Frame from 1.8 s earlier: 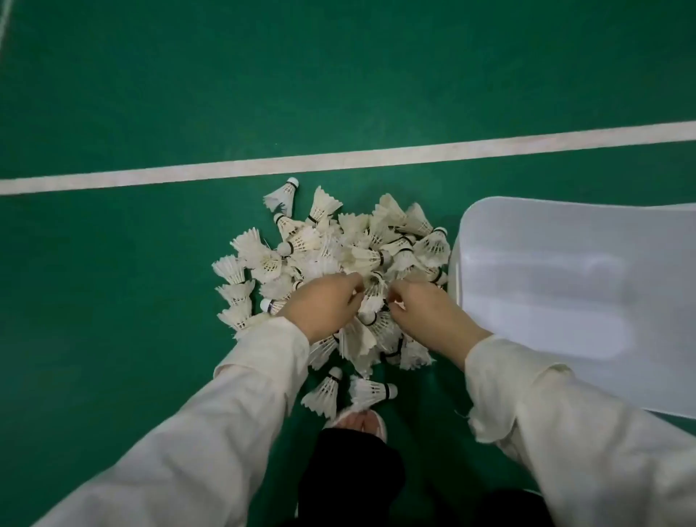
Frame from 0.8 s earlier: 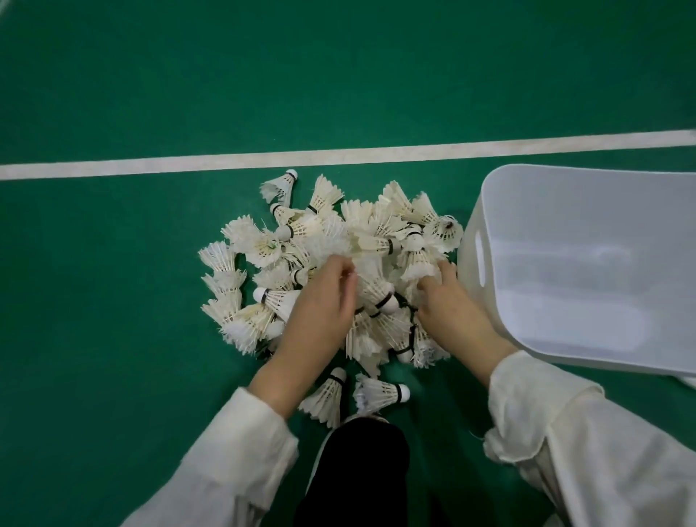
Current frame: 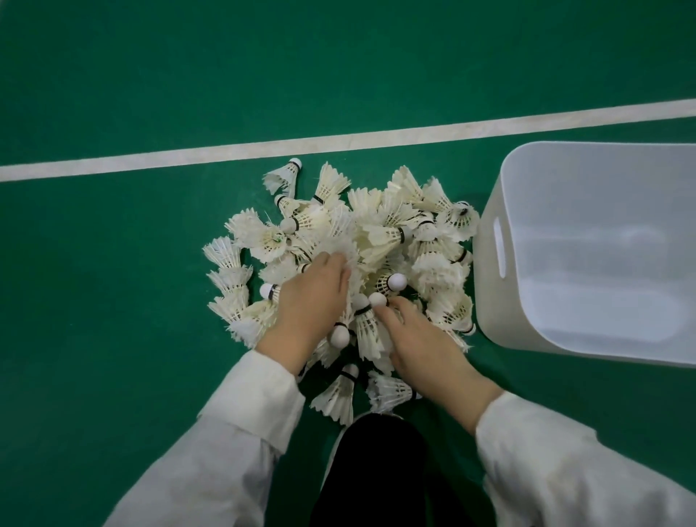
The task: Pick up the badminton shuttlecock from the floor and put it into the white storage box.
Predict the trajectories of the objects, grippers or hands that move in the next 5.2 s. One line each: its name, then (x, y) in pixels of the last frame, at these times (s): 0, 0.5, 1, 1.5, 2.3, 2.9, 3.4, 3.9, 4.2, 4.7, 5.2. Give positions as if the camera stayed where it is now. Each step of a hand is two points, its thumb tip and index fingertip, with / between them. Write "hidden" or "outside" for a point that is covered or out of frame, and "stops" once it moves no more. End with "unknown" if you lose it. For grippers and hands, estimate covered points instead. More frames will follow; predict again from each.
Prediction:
white storage box: (593, 252) (593, 252) (593, 252) (643, 346) (632, 338) stops
white shuttlecock: (339, 248) (336, 225) (592, 233) (568, 294) (549, 314) (542, 320) (534, 313) (527, 308) stops
white shuttlecock: (341, 324) (323, 308) (517, 303) (505, 365) (505, 385) (516, 357) (557, 314) (562, 324) (566, 316) stops
white shuttlecock: (389, 313) (422, 274) (574, 321) (568, 367) hidden hidden hidden (505, 302) stops
left hand: (348, 264)/(340, 264) (344, 239)/(335, 238) (617, 231)/(591, 228) (595, 296)/(574, 292) (579, 322)/(561, 320) (575, 336)/(562, 295) (620, 313)/(606, 300) (420, 343)/(404, 321) (402, 365)/(401, 342) (373, 353)/(367, 346) (392, 374)/(381, 361)
right hand: (397, 345)/(375, 297) (452, 261)/(430, 252) (618, 308)/(605, 308) (606, 361)/(592, 357) (564, 345)/(552, 290) (566, 330)/(568, 325) (554, 336)/(566, 274) (586, 337)/(582, 324) (588, 328)/(572, 306) (409, 347)/(408, 348) (395, 301)/(393, 303)

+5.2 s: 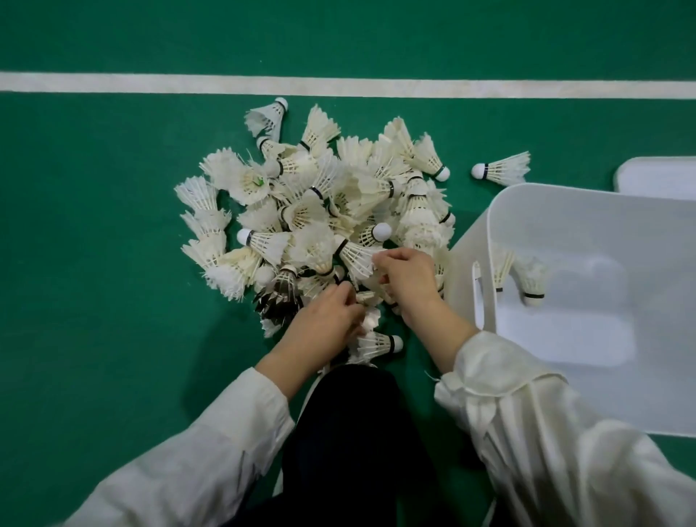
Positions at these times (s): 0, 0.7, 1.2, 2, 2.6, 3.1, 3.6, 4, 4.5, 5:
white shuttlecock: (358, 259) (359, 246) (374, 258) (529, 315) (492, 305) (508, 318) stops
white shuttlecock: (313, 248) (313, 248) (312, 256) (521, 273) (539, 290) (554, 298) (526, 302) (519, 311) stops
white shuttlecock: hidden (287, 285) (310, 335) (404, 324) (409, 334) (419, 345) (454, 281) (477, 288) (603, 252) (529, 306)
left hand: (367, 327)/(357, 315) (279, 247)/(269, 246) (325, 268)/(313, 270) (509, 261)/(488, 257) (523, 273)/(512, 261) (568, 291)/(540, 268) (519, 269)/(521, 243) (556, 283)/(563, 259) (459, 235)/(457, 227) (381, 333)/(375, 319)
right hand: (376, 257)/(374, 258) (378, 243)/(380, 244) (381, 262)/(380, 263) (536, 300)/(545, 308) (510, 306)/(495, 289) (551, 298)/(546, 288) (537, 305)/(530, 306) (584, 276)/(575, 253) (655, 271)/(659, 269) (554, 320)/(548, 318)

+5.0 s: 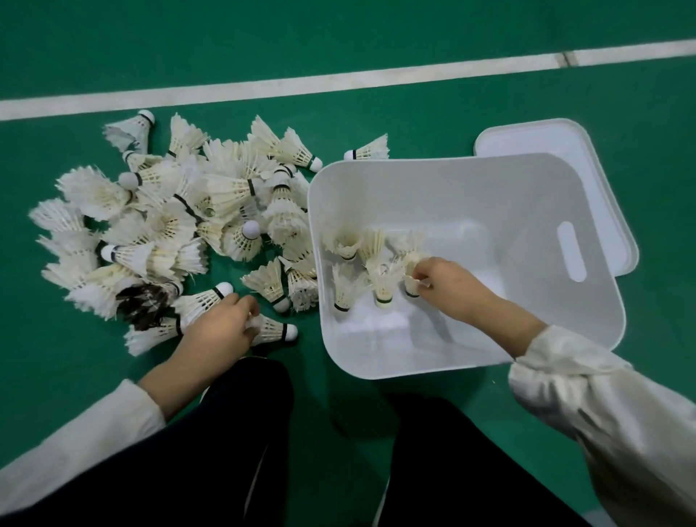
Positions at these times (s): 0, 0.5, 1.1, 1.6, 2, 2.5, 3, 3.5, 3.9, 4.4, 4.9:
white shuttlecock: (414, 275) (436, 283) (463, 294) stops
white shuttlecock: (272, 330) (250, 317) (131, 337) (123, 316) (115, 296) (104, 265) (255, 295) (275, 296) (278, 292) (305, 221) (325, 234)
white shuttlecock: (269, 285) (269, 285) (252, 278) (178, 246) (189, 241) (169, 110) (382, 288) (344, 304) stops
white shuttlecock: (172, 223) (172, 223) (172, 223) (172, 223) (178, 220) (171, 176) (323, 225) (341, 237) (341, 236) (415, 243) (437, 261)
left hand: (259, 323)/(254, 311) (234, 306)/(243, 292) (140, 257)/(143, 265) (127, 218)/(110, 212) (149, 219)/(143, 213) (121, 163)/(131, 190) (293, 208)/(287, 228) (315, 218)/(310, 234) (318, 214)/(314, 230) (328, 206)/(303, 192) (330, 231)/(321, 217)
right hand: (415, 282)/(416, 282) (258, 276)/(263, 272) (267, 284)/(261, 267) (192, 254)/(191, 257) (200, 248)/(200, 249) (211, 111)/(204, 115) (394, 296)/(388, 301) (364, 314)/(352, 316) (385, 246)/(379, 212) (430, 258)/(433, 263) (386, 294)/(387, 290)

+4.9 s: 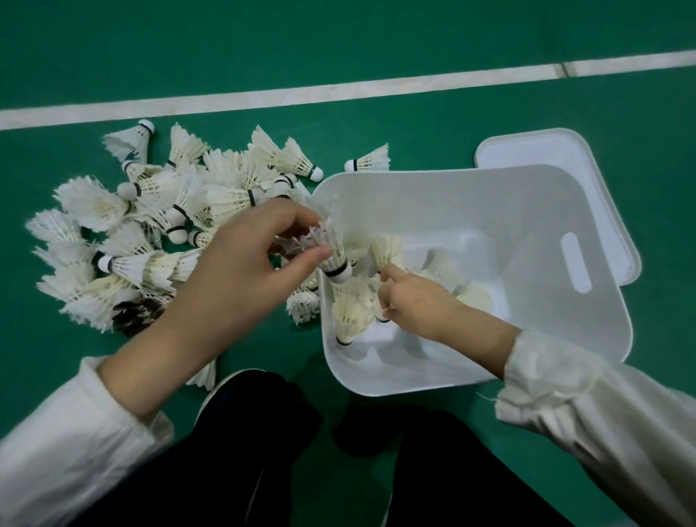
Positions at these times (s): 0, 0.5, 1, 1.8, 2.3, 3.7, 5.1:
white shuttlecock: (328, 250) (351, 265) (387, 330) (405, 338) stops
white shuttlecock: (203, 375) (203, 375) (203, 375) (203, 375) (193, 366) (254, 287) (294, 198)
white shuttlecock: (203, 315) (203, 315) (203, 315) (203, 315) (203, 315) (117, 351) hidden
left hand: (334, 247)/(325, 233) (354, 268)/(351, 254) (272, 265)/(275, 264) (178, 313)/(183, 309) (154, 353)/(160, 352) (106, 275)/(111, 278) (203, 192)/(190, 195)
right hand: (388, 306)/(389, 302) (357, 274)/(340, 231) (399, 334)/(397, 333) (282, 288)/(269, 287) (172, 377)/(190, 348) (229, 302)/(256, 283) (276, 169)/(287, 181)

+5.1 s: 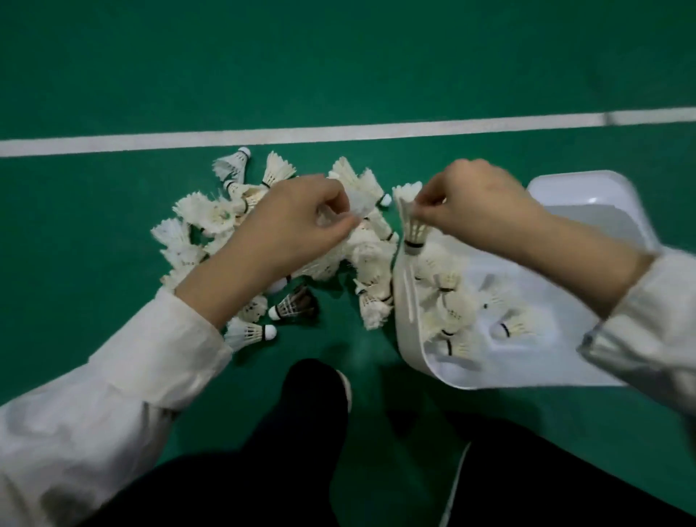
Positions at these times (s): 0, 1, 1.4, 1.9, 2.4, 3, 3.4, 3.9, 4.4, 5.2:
white shuttlecock: (413, 223) (504, 315) (504, 327) (504, 342) stops
white shuttlecock: hidden hidden hidden hidden (462, 301) (515, 244) (478, 267) stops
white shuttlecock: (350, 204) (495, 278) (496, 293) (490, 288) (500, 268) hidden hidden hidden hidden hidden
left hand: (362, 216)/(347, 217) (495, 288)/(478, 292) (515, 298)/(493, 290) (487, 287)/(479, 285) (483, 292)/(469, 292) (473, 262)/(462, 253) (422, 261)/(419, 258) (340, 257)/(336, 259) (324, 224)/(314, 227) (265, 265)/(266, 258)
right hand: (409, 201)/(410, 209) (517, 307)/(510, 290) (490, 297)/(492, 292) (494, 281)/(496, 285) (505, 272)/(499, 248) (522, 253)/(515, 252) (486, 273)/(491, 286) (472, 265)/(461, 265) (361, 250)/(353, 221) (360, 246)/(353, 223)

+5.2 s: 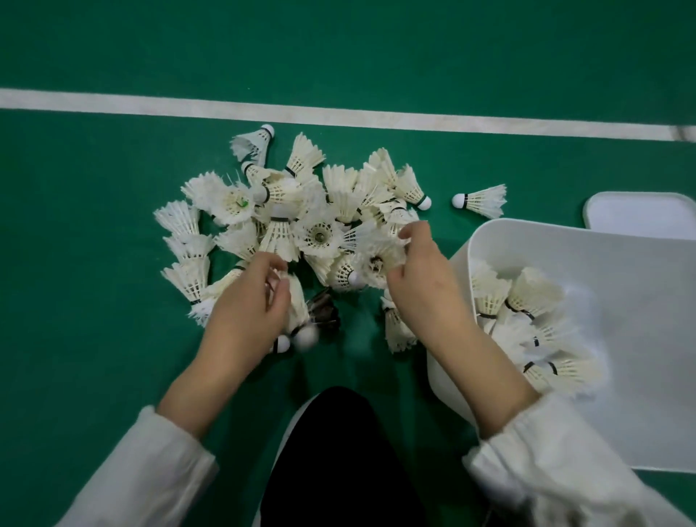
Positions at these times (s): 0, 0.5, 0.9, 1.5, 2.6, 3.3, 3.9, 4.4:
white shuttlecock: (298, 315) (303, 372) (293, 365) (309, 348) (309, 325) (328, 384) (294, 382) (275, 383)
white shuttlecock: (378, 259) (367, 291) (364, 285) (357, 267) (483, 203) (440, 239) (392, 207) (386, 199)
black shuttlecock: (323, 312) (319, 313) (315, 314) (333, 291) (352, 245) (381, 302) (342, 297) (313, 310)
left hand: (288, 276)/(290, 266) (328, 322)/(324, 297) (314, 302)/(304, 300) (339, 280)/(345, 258) (362, 246)/(344, 255) (402, 295)/(392, 290) (348, 288)/(343, 287) (321, 294)/(320, 294)
right hand: (405, 263)/(398, 233) (392, 297)/(376, 293) (376, 306)/(371, 292) (360, 259)/(362, 270) (491, 197)/(479, 202) (444, 242)/(445, 256) (399, 227)/(399, 236) (391, 207)/(389, 215)

